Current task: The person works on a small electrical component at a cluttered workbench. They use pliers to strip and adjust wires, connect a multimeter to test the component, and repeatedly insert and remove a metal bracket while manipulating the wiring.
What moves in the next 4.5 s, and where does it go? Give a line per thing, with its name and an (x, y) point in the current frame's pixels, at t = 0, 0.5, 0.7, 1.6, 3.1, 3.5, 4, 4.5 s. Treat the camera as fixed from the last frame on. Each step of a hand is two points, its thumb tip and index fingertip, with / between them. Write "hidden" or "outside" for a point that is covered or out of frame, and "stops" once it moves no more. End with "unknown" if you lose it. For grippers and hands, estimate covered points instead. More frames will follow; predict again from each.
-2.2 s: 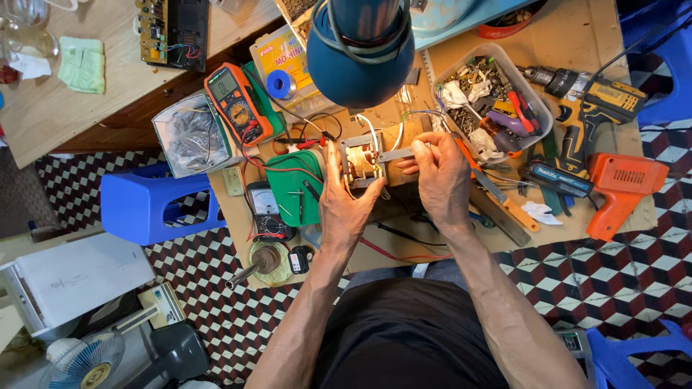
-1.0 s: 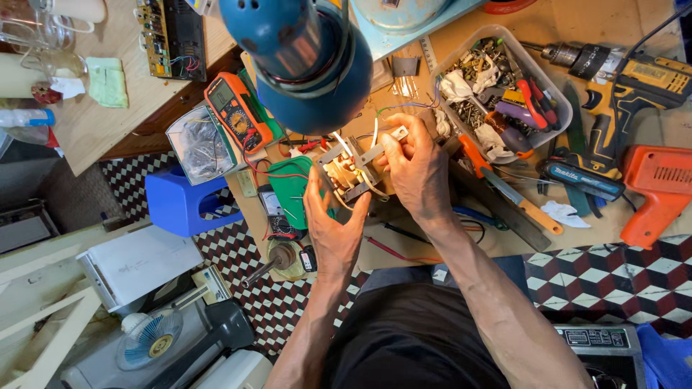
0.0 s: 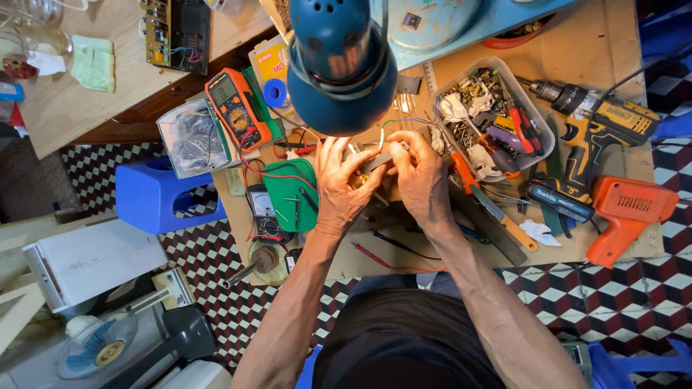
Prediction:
small transformer with white leads: (359, 173) (365, 171) (366, 170) (373, 168) (360, 184) (360, 188) (358, 186) (361, 182)
flat grey metal strip with hole: (381, 160) (398, 154) (400, 155) (411, 156) (405, 169) (405, 169) (403, 170) (399, 172)
hammer with wooden handle: (484, 225) (484, 225) (461, 208) (486, 218) (498, 217) (487, 217) (509, 235) (509, 235)
left hand: (382, 170)/(374, 149) (387, 170)/(380, 156) (388, 171)/(380, 158) (394, 173)/(389, 160) (310, 197)/(312, 185) (336, 191)/(339, 183) (383, 202)/(330, 175) (379, 196)/(333, 165)
right hand: (393, 144)/(388, 141) (481, 187)/(481, 180) (460, 223)/(477, 206) (452, 202)/(463, 170) (461, 238)/(478, 216) (454, 229)/(465, 211) (413, 165)/(412, 164) (409, 168)/(407, 169)

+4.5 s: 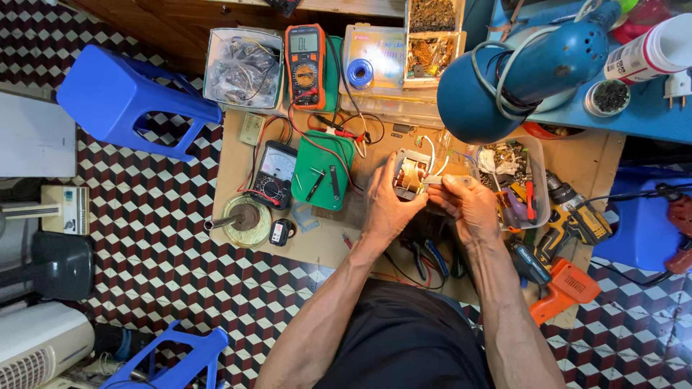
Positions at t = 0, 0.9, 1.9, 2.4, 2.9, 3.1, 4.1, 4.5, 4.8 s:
small transformer with white leads: (411, 175) (409, 170) (410, 170) (422, 175) (419, 171) (421, 167) (425, 165) stops
flat grey metal strip with hole: (438, 180) (451, 188) (443, 184) (443, 187) (445, 185) (453, 187) (459, 187) stops
hammer with wooden handle: (474, 270) (474, 270) (474, 270) (474, 270) (474, 270) (473, 252) (453, 263) (457, 262) (461, 263)
left hand: (423, 193)/(391, 151) (423, 194)/(398, 154) (424, 195)/(394, 153) (434, 193)/(450, 168) (440, 190)/(445, 175) (440, 187)/(446, 175) stops
right hand: (450, 180)/(445, 180) (461, 190)/(457, 190) (450, 181)/(444, 182) (449, 184)/(444, 183) (463, 188)/(457, 179) (477, 238)/(487, 235) (455, 252)/(480, 229) (460, 253)/(486, 234) (463, 253)/(490, 233)

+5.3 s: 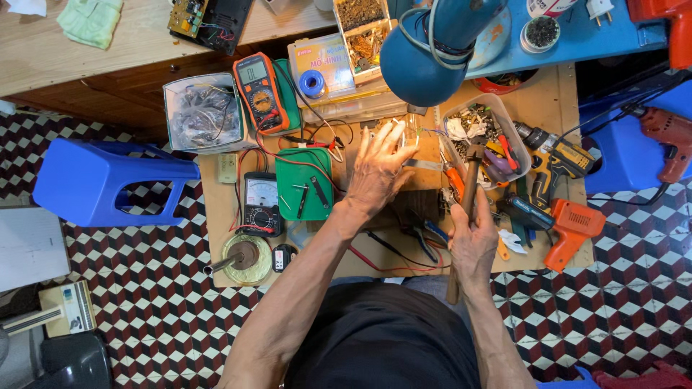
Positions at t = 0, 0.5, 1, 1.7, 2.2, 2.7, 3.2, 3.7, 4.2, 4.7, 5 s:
small transformer with white leads: (389, 152) (384, 159) (382, 166) (392, 166) (392, 165) (393, 162) (395, 160) (385, 157) (391, 162) stops
hammer with wooden handle: (464, 221) (473, 219) (447, 225) (449, 246) (449, 246) (451, 236) (453, 227) (454, 218) (475, 242) (457, 229) (449, 226)
left hand: (412, 172)/(414, 147) (358, 164)/(358, 158) (367, 157)/(366, 154) (373, 165)/(374, 164) (373, 164)/(374, 165) (375, 163)/(373, 163) (379, 159)/(373, 157) (434, 163)/(434, 144) (422, 162)/(429, 149) (423, 165)/(427, 153) (420, 164)/(424, 153)
right hand: (455, 208)/(476, 186) (466, 225)/(480, 202) (445, 223)/(453, 201) (436, 155)/(433, 155) (434, 154)/(431, 155) (430, 154)/(430, 154) (429, 148)/(426, 152) (446, 224)/(462, 207) (471, 224)/(475, 209) (460, 203)/(474, 175) (459, 197)/(471, 171)

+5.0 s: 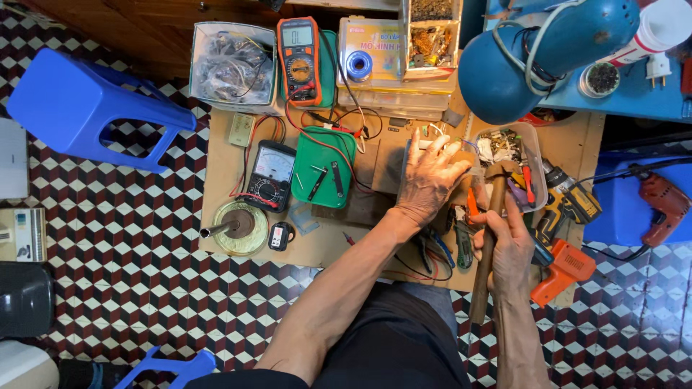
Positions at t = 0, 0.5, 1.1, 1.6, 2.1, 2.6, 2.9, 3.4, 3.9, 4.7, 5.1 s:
flat grey metal strip with hole: (474, 171) (473, 170) (472, 171) (473, 173) (467, 172) (464, 173) (454, 173) stops
hammer with wooden handle: (489, 243) (485, 245) (487, 245) (488, 247) (479, 251) (473, 252) (480, 255) (469, 251) (495, 265) (480, 248) (473, 274)
E-shaped metal lamination: hidden hidden hidden hidden hidden hidden (405, 161) (400, 159) (309, 171) (316, 176) (316, 176)
narrow grey metal lamination: hidden hidden hidden hidden hidden hidden hidden hidden (403, 159) (395, 161) (329, 170)
left hand: (459, 172)/(466, 162) (459, 173)/(464, 162) (461, 175)/(460, 165) (460, 175)/(458, 158) (459, 178)/(458, 151) (459, 177)/(458, 146) (391, 152)/(382, 135) (393, 164)/(391, 166) (305, 177)/(307, 176) (396, 173)/(369, 153) (349, 173)/(345, 174)
right hand: (492, 214)/(503, 190) (485, 215)/(498, 192) (487, 215)/(496, 190) (483, 217)/(497, 192) (481, 220)/(495, 195) (474, 221)/(486, 197) (487, 224)/(497, 196) (471, 223)/(489, 191) (503, 242)/(516, 219) (474, 247)/(491, 234) (486, 188)/(478, 185)

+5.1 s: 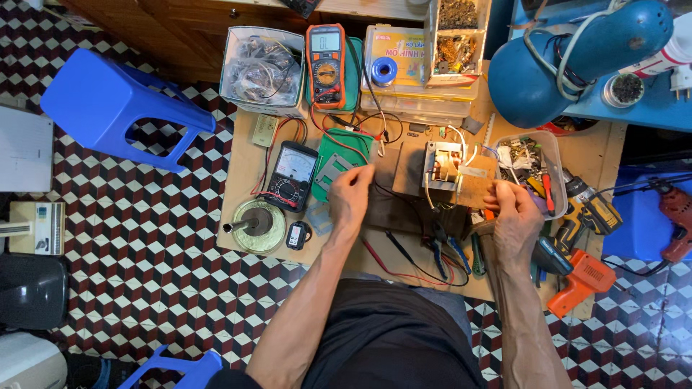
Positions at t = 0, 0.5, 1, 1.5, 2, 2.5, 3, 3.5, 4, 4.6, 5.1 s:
small transformer with white leads: (443, 165) (443, 165) (443, 164) (439, 170) (437, 181) (451, 172) (445, 177) stops
flat grey metal strip with hole: (474, 172) (474, 168) (475, 170) (484, 198) (485, 192) (502, 157) (507, 198) (495, 203) hidden hidden hidden
narrow grey metal lamination: (348, 165) (337, 180) stops
small component with thin blue wires: hidden hidden hidden hidden (479, 138) (451, 127) (429, 118) (412, 109) (431, 112) (415, 121) (414, 125)
left hand: (368, 169)/(363, 170) (390, 161)/(384, 147) (432, 141)/(436, 137) (420, 150)/(420, 146) (415, 192)/(418, 189) (461, 199)/(461, 205) (425, 115)/(409, 136) (414, 130)/(415, 124) (420, 142)/(418, 135) (416, 140)/(412, 138) (402, 142)/(402, 139)
right hand: (504, 184)/(495, 182) (484, 168)/(484, 170) (488, 167)/(478, 168) (504, 204)/(490, 198) (506, 199)/(498, 194) (519, 158)/(511, 155) (528, 203)/(520, 196) (522, 200)/(521, 196) (423, 119)/(426, 125) (416, 115)/(419, 120) (442, 148)/(435, 142)

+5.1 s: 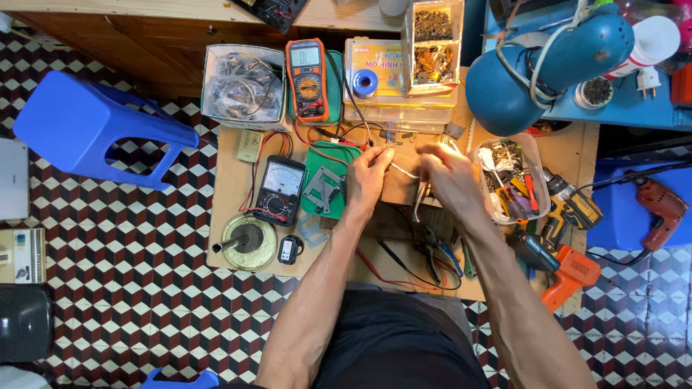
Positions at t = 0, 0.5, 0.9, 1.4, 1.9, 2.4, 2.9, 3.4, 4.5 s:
small transformer with white leads: (430, 186) (442, 175) (429, 177) (425, 176) (426, 175) (434, 178) (423, 178) (428, 176) (429, 172)
flat grey metal strip with hole: hidden (507, 193) (480, 185) (482, 184) (483, 182) (487, 182) (495, 174) (500, 186) (497, 182)
hammer with wooden handle: hidden (494, 274) (494, 274) (494, 274) (494, 274) (494, 274) (494, 274) (484, 258) (502, 257)
left hand: (388, 152)/(388, 149) (432, 187)/(418, 161) (453, 204)/(432, 148) (452, 205)/(433, 144) (452, 205)/(435, 143) (464, 203)/(456, 144) (482, 191)/(494, 170) (479, 190)/(491, 175) (474, 186)/(488, 171)
right hand: (426, 157)/(419, 151) (531, 189)/(527, 177) (494, 185)/(490, 176) (495, 181)/(488, 179) (493, 179)/(489, 177) (496, 177)/(493, 174) (498, 177)/(502, 159) (475, 251)/(493, 243) (508, 219)/(497, 215)

